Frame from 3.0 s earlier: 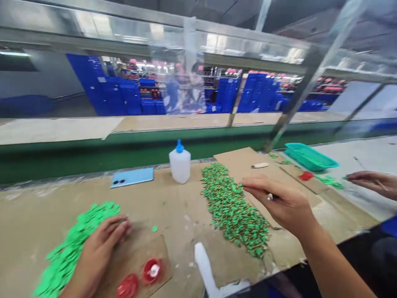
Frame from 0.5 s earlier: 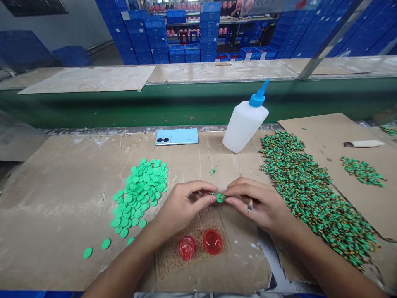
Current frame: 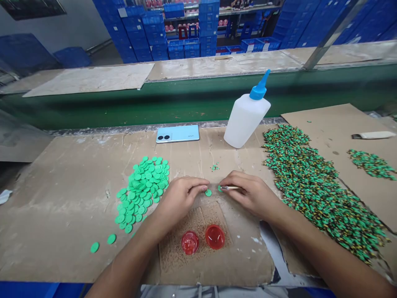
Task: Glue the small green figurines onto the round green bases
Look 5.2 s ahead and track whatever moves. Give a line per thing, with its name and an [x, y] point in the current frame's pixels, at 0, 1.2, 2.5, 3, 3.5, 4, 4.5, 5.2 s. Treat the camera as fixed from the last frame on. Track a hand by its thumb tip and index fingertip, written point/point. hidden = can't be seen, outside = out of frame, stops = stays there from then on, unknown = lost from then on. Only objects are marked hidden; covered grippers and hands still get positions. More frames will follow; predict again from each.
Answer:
thin wooden glue brush: [230, 188] [232, 188] [227, 195] [236, 178] [242, 185] [231, 190] [228, 190] [234, 190]
left hand: [205, 186]/[213, 188] [205, 193]/[213, 193] stops
right hand: [225, 188]/[220, 189] [225, 190]/[220, 191] [223, 193]/[215, 196] [233, 180]/[226, 179] [229, 186]/[231, 201] [216, 193]/[213, 203] [212, 193]/[213, 205] [222, 190]/[221, 200]

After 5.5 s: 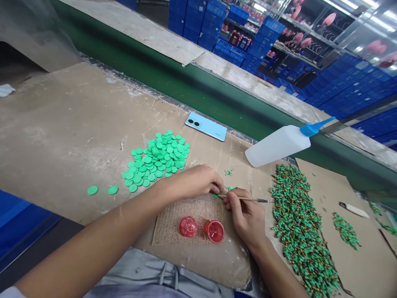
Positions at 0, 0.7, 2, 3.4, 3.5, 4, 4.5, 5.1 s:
thin wooden glue brush: [244, 199] [244, 200] [245, 201] [256, 193] [265, 192] [260, 193] [280, 205] [283, 223]
round green base: [215, 195] [217, 195] [218, 195] [218, 195] [218, 194] [219, 194] [246, 210] [249, 238]
small green figurine: hidden hidden hidden hidden hidden [217, 191] [238, 195] [233, 188]
left hand: [214, 189]/[222, 196] [214, 192]/[222, 197] [212, 192]/[217, 198] [217, 193]/[220, 196] [216, 193]/[219, 196] [216, 192]/[221, 196] [243, 203]/[242, 199] [234, 197]/[235, 198]
right hand: [231, 194]/[224, 202] [232, 195]/[226, 200] [229, 195]/[223, 200] [245, 188]/[235, 200] [252, 188]/[241, 199] [248, 189]/[243, 204] [270, 199]/[258, 208] [267, 216]/[252, 213]

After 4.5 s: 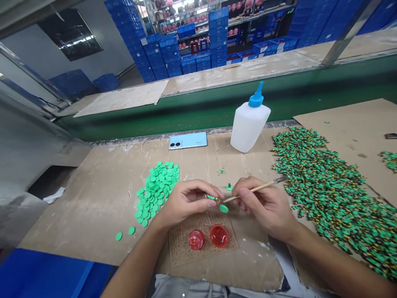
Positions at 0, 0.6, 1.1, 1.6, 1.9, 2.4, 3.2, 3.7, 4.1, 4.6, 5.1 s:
thin wooden glue brush: [253, 190] [275, 205] [287, 261] [289, 245] [292, 258] [295, 282] [326, 258] [350, 272] [339, 296] [283, 273] [276, 270]
round green base: [223, 209] [245, 234] [257, 251] [262, 246] [266, 250] [264, 268] [264, 268] [260, 277] [256, 278] [252, 271] [251, 268]
small green figurine: [212, 198] [206, 193] outside [260, 267] [261, 272] [257, 274] hidden hidden hidden hidden [233, 284]
left hand: [216, 204]/[218, 200] [209, 201]/[212, 201] outside [260, 274]/[266, 265] [262, 279]/[265, 273] [257, 278]/[262, 273] [260, 282]/[271, 282] [256, 284]/[265, 285] [256, 285]/outside [249, 290]/[257, 292] [234, 286]/[237, 285]
right hand: [239, 189]/[237, 202] [254, 205]/[244, 206] [266, 254]/[258, 252] [274, 250]/[262, 244] [274, 261]/[265, 255] [275, 277]/[268, 272] [324, 271]/[305, 248] [346, 271]/[327, 265] [316, 284]/[299, 270] [272, 275]/[259, 259] [262, 275]/[250, 253]

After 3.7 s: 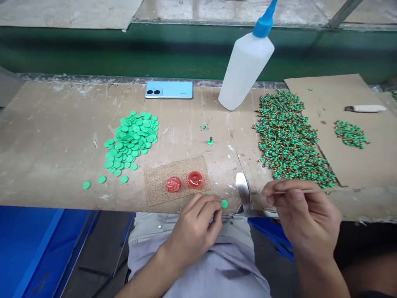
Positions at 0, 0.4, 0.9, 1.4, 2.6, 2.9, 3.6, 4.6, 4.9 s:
thin wooden glue brush: [292, 191] [275, 209] [241, 201] [236, 200] [234, 201] [235, 200] [247, 202] [250, 200] [252, 200]
left hand: [219, 210]/[226, 209] [219, 210]/[225, 217] [213, 213]/[220, 213] [202, 212]/[205, 211] [217, 202]/[227, 199] [218, 205]/[229, 203] [217, 206]/[225, 203] [214, 207]/[225, 204] [214, 204]/[224, 201]
right hand: [289, 191]/[276, 190] [262, 205]/[253, 198] [232, 204]/[225, 193] [224, 205]/[219, 190] [226, 203]/[220, 191] [226, 203]/[222, 190] [239, 200]/[232, 188] [242, 200]/[237, 189] [244, 198]/[239, 189]

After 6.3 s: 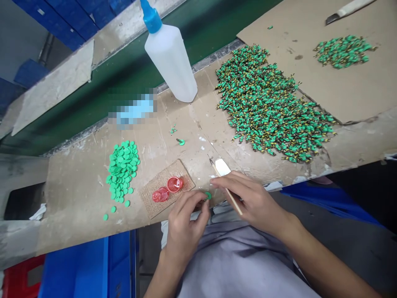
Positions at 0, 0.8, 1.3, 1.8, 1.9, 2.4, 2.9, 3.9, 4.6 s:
thin wooden glue brush: [227, 190] [245, 184] [237, 193] [225, 187] [226, 190] [221, 190] [222, 192] [224, 191] [215, 195]
right hand: [223, 189]/[209, 185] [233, 187]/[225, 200] [242, 201]/[221, 175] [217, 191]/[216, 185] [215, 193]/[215, 199] [212, 196]/[210, 201] [211, 196]/[211, 203] [212, 196]/[212, 204] [207, 196]/[206, 208]

